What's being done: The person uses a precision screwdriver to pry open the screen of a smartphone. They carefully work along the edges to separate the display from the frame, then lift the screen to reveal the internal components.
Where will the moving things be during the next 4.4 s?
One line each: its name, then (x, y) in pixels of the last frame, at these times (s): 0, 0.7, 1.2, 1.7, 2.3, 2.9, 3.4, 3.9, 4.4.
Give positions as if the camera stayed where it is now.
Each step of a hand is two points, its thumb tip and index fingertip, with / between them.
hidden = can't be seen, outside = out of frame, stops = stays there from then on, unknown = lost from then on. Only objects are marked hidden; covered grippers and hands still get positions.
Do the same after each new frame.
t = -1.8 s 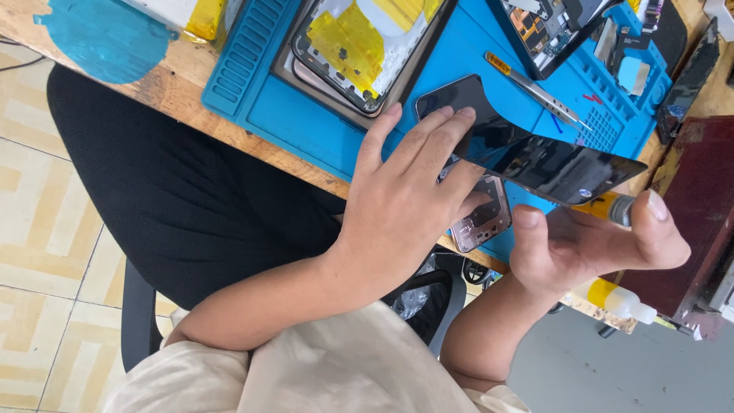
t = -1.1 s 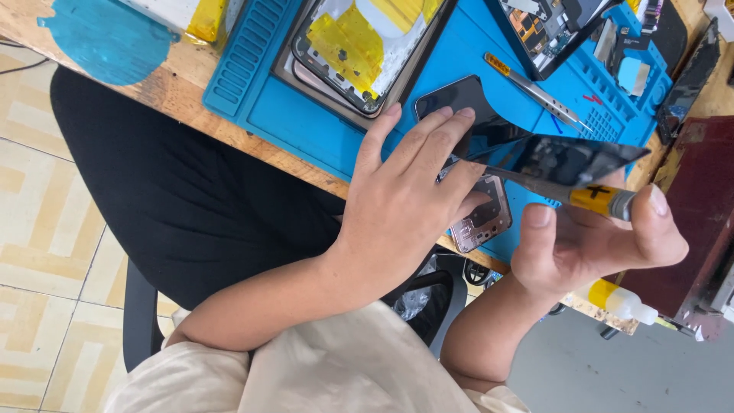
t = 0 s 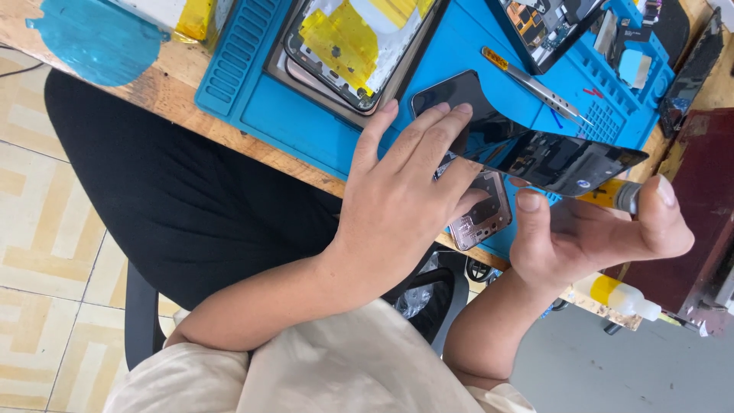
smartphone with flexible black screen: (502, 150) (506, 151) (504, 150) (504, 151) (503, 149) (508, 152) (515, 151) (521, 156) (517, 158)
gray precision screwdriver with yellow tape: (581, 194) (609, 188) (610, 193) (628, 178) (618, 177) (691, 334) hidden hidden hidden
left hand: (485, 174)/(461, 173) (488, 175)/(460, 175) (489, 175)/(460, 174) (486, 175)/(460, 175) (484, 173)/(460, 172) (506, 177)/(467, 183) (493, 168)/(472, 182) (502, 171)/(480, 181) (490, 177)/(474, 189)
right hand: (537, 185)/(646, 189) (577, 170)/(679, 192) (574, 175)/(672, 195) (580, 148)/(700, 181) (578, 157)/(687, 173) (665, 319)/(717, 315) (516, 201)/(523, 188) (515, 196)/(530, 182) (516, 215)/(517, 204)

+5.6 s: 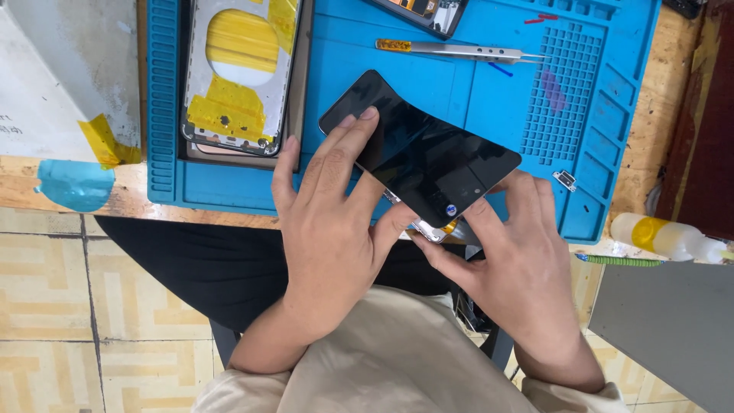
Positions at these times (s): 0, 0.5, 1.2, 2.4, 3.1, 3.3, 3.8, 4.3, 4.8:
smartphone with flexible black screen: (415, 151) (420, 155) (422, 165) (431, 159) (440, 153) (426, 159) (398, 144) (403, 143) (404, 144)
gray precision screwdriver with yellow tape: (452, 229) (479, 256) (496, 278) (670, 224) (500, 172) (494, 152) (592, 174) (488, 216) (487, 227)
left hand: (417, 212)/(381, 197) (389, 185)/(379, 203) (379, 197)/(382, 189) (408, 161)/(440, 134) (428, 157)/(438, 127) (396, 161)/(411, 129) (348, 161)/(356, 168) (347, 158)/(353, 173) (343, 160)/(353, 174)
right hand: (422, 232)/(451, 177) (427, 250)/(470, 192) (430, 258)/(486, 183) (644, 196)/(605, 176) (450, 178)/(451, 176) (441, 194)/(454, 196) (541, 163)/(520, 151) (447, 264)/(447, 183) (439, 269)/(453, 195)

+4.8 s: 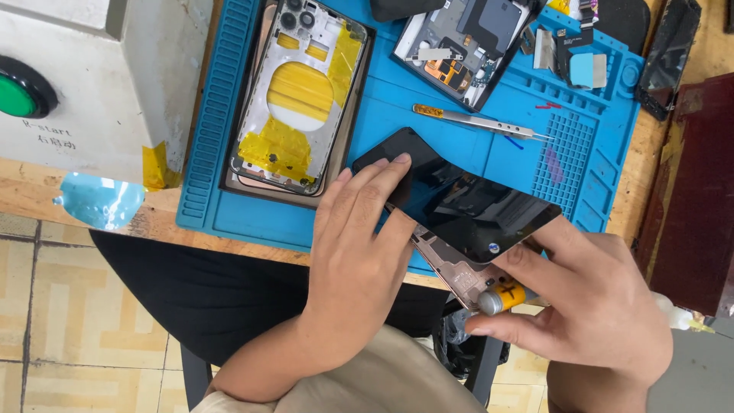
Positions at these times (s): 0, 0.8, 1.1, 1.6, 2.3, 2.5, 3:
gray precision screwdriver with yellow tape: (522, 293) (508, 310) (507, 307) (506, 305) (504, 308) (503, 309) (488, 311)
right hand: (475, 328)/(489, 258) (477, 270)/(482, 265) (487, 267)/(495, 269) (509, 259)/(486, 256) (514, 263)/(502, 277) (521, 258)/(494, 264) (492, 263)/(494, 272)

